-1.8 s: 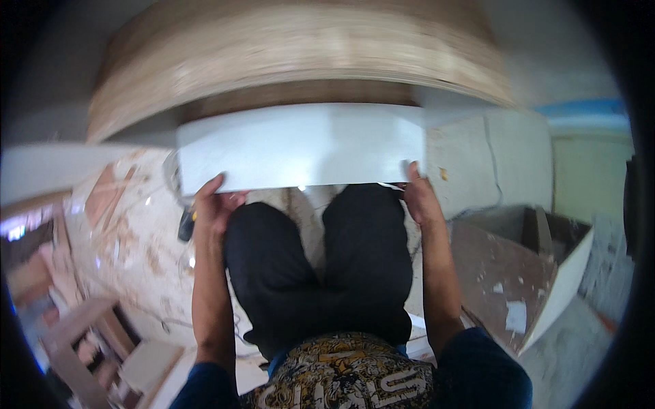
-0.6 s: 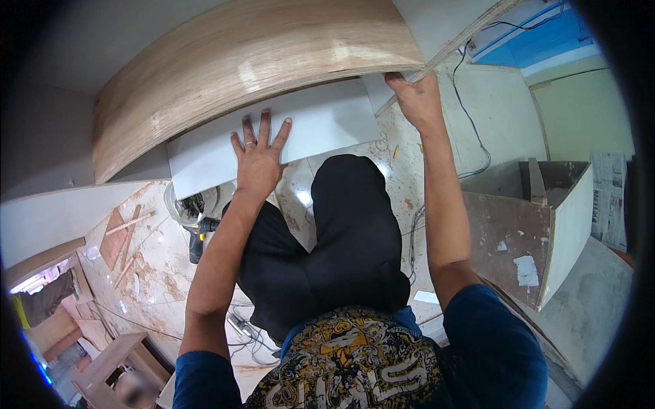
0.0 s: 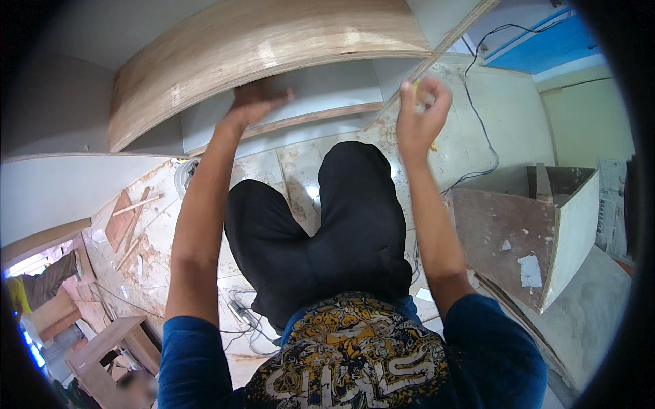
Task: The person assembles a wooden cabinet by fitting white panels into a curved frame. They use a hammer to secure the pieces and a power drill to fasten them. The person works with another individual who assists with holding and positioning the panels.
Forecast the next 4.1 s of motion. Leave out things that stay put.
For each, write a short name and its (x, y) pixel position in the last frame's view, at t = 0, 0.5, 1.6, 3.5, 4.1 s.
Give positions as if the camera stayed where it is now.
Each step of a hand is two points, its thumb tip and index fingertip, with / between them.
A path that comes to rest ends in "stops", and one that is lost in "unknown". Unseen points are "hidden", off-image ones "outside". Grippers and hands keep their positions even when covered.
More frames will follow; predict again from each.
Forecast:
white laminated shelf panel: (285, 97) (295, 101) (269, 102) (273, 96) (277, 114)
left hand: (293, 101)/(281, 68) (303, 77)/(277, 55) (211, 121)/(225, 130) (229, 140)/(239, 119) (202, 155)/(199, 156)
right hand: (397, 89)/(407, 81) (321, 93)/(315, 103) (329, 94)/(325, 102) (248, 91)/(256, 62) (253, 98)/(255, 81)

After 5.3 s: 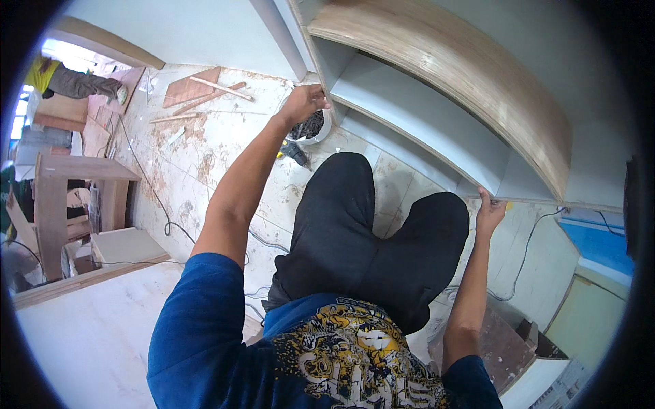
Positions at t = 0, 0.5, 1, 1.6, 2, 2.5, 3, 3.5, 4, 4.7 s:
left hand: (330, 102)/(329, 94) (336, 101)/(330, 103) (335, 97)/(329, 97) (332, 100)/(346, 110) (334, 102)/(342, 119) (335, 100)/(340, 122) (327, 103)/(328, 116) (332, 104)/(327, 114) (294, 277)/(305, 281) (286, 194)/(289, 204)
right hand: (484, 187)/(493, 187) (485, 189)/(494, 185) (486, 188)/(496, 183) (487, 188)/(493, 185) (488, 189)/(494, 186) (487, 190)/(492, 187) (487, 190)/(492, 188) (490, 187)/(496, 187) (492, 188)/(493, 201) (485, 192)/(490, 189)

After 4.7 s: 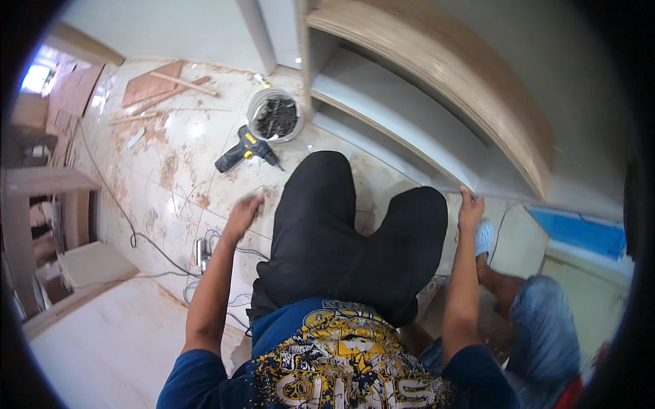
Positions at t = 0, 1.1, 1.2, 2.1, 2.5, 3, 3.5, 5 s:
white laminated shelf panel: (401, 112) (408, 122) (417, 126) (399, 110) (396, 109) (404, 125) (399, 127) (386, 101)
left hand: (259, 197)/(263, 207) (305, 104)/(290, 105) (327, 116)/(315, 116) (377, 92)/(364, 65) (394, 155)/(385, 123) (341, 88)/(358, 90) (343, 95)/(359, 86) (385, 119)/(385, 129)
right hand: (463, 187)/(467, 184) (459, 187)/(467, 189) (466, 190)/(474, 192) (449, 144)/(466, 132) (442, 133)/(461, 120) (369, 88)/(393, 72) (364, 83)/(391, 67) (419, 98)/(427, 88)

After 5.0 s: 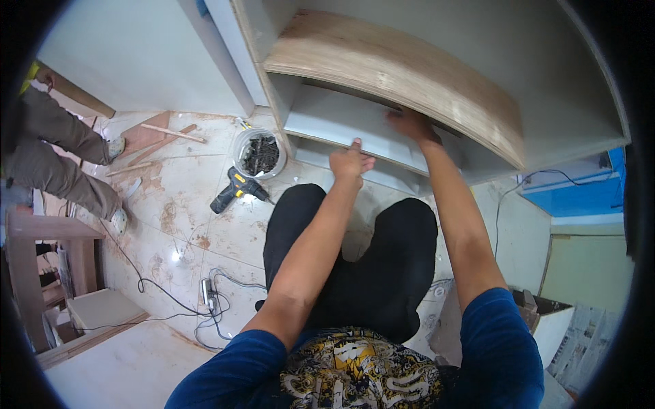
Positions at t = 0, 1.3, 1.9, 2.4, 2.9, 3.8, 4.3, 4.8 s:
white laminated shelf panel: (358, 123) (360, 134) (387, 142) (386, 146) (369, 165) (391, 172) (378, 235) (345, 286)
left hand: (358, 139)/(360, 150) (356, 142)/(356, 153) (351, 142)/(342, 156) (430, 140)/(423, 122) (422, 158)/(410, 140) (416, 154)/(398, 138) (440, 215)/(416, 209) (435, 285)/(416, 274)
right hand: (388, 113)/(394, 102) (406, 130)/(421, 111) (407, 146)/(416, 133) (497, 159)/(499, 158) (494, 169)/(489, 175) (502, 156)/(501, 154) (493, 159)/(497, 153) (478, 171)/(477, 165)

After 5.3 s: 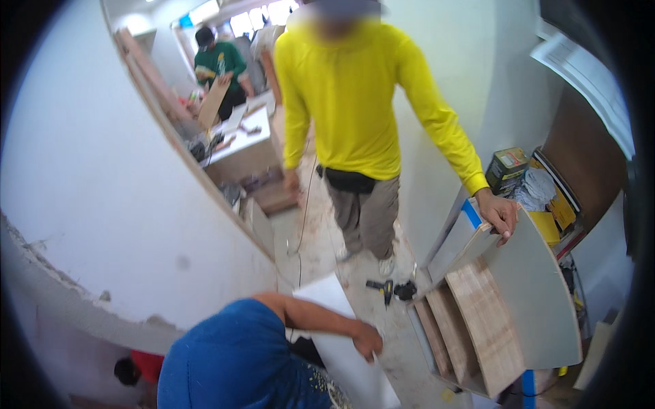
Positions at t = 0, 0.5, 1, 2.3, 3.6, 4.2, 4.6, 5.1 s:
white laminated shelf panel: (346, 348) (310, 317) (278, 252) (289, 101) (221, 104) (220, 106) (230, 116) (230, 115)
white laminated shelf panel: hidden hidden (231, 114) (231, 114) (233, 126) (229, 119) (267, 88) (259, 81)
left hand: (371, 364)/(370, 353) (338, 323)/(333, 310) (298, 253)/(295, 246) (271, 229)/(269, 232) (232, 108)/(230, 114) (233, 106)/(232, 114) (233, 120)/(234, 124) (241, 119)/(237, 122)
right hand: (426, 366)/(430, 365) (398, 401)/(397, 400) (345, 278)/(350, 274) (309, 95)/(310, 98) (239, 98)/(240, 105) (237, 93)/(233, 98) (261, 73)/(260, 78) (250, 68)/(248, 72)

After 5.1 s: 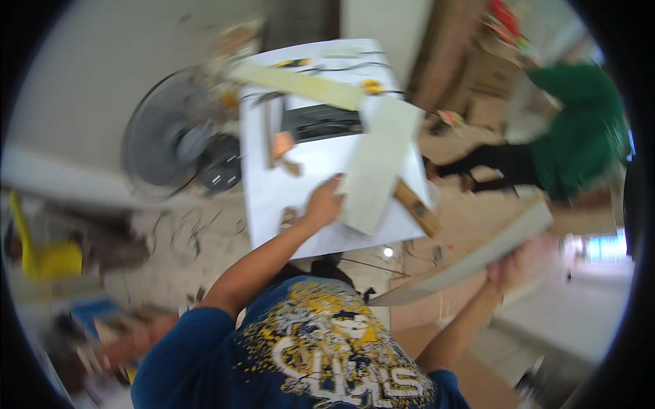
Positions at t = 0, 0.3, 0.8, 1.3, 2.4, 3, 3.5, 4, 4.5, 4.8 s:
white laminated shelf panel: (379, 164) (377, 183) (377, 183) hidden hidden hidden hidden hidden hidden hidden
white laminated shelf panel: (471, 261) (465, 229) (301, 174) (137, 218) (101, 230) (82, 256) (74, 258) (69, 255) (69, 266) (71, 272)
left hand: (347, 197)/(347, 186) (310, 254)/(308, 243) (237, 280)/(235, 277) (194, 297)/(196, 301) (198, 320)/(202, 321) (157, 329)/(160, 326) (178, 318)/(182, 317) (121, 293)/(126, 293) (143, 292)/(144, 292) (132, 302)/(134, 300)
right hand: (529, 241)/(522, 226) (477, 174)/(465, 155) (229, 128)/(256, 104) (116, 211)/(127, 201) (93, 216)/(99, 216) (74, 243)/(78, 244) (70, 244)/(73, 245) (66, 244)/(69, 244) (67, 255)/(69, 256) (67, 262)/(68, 262)

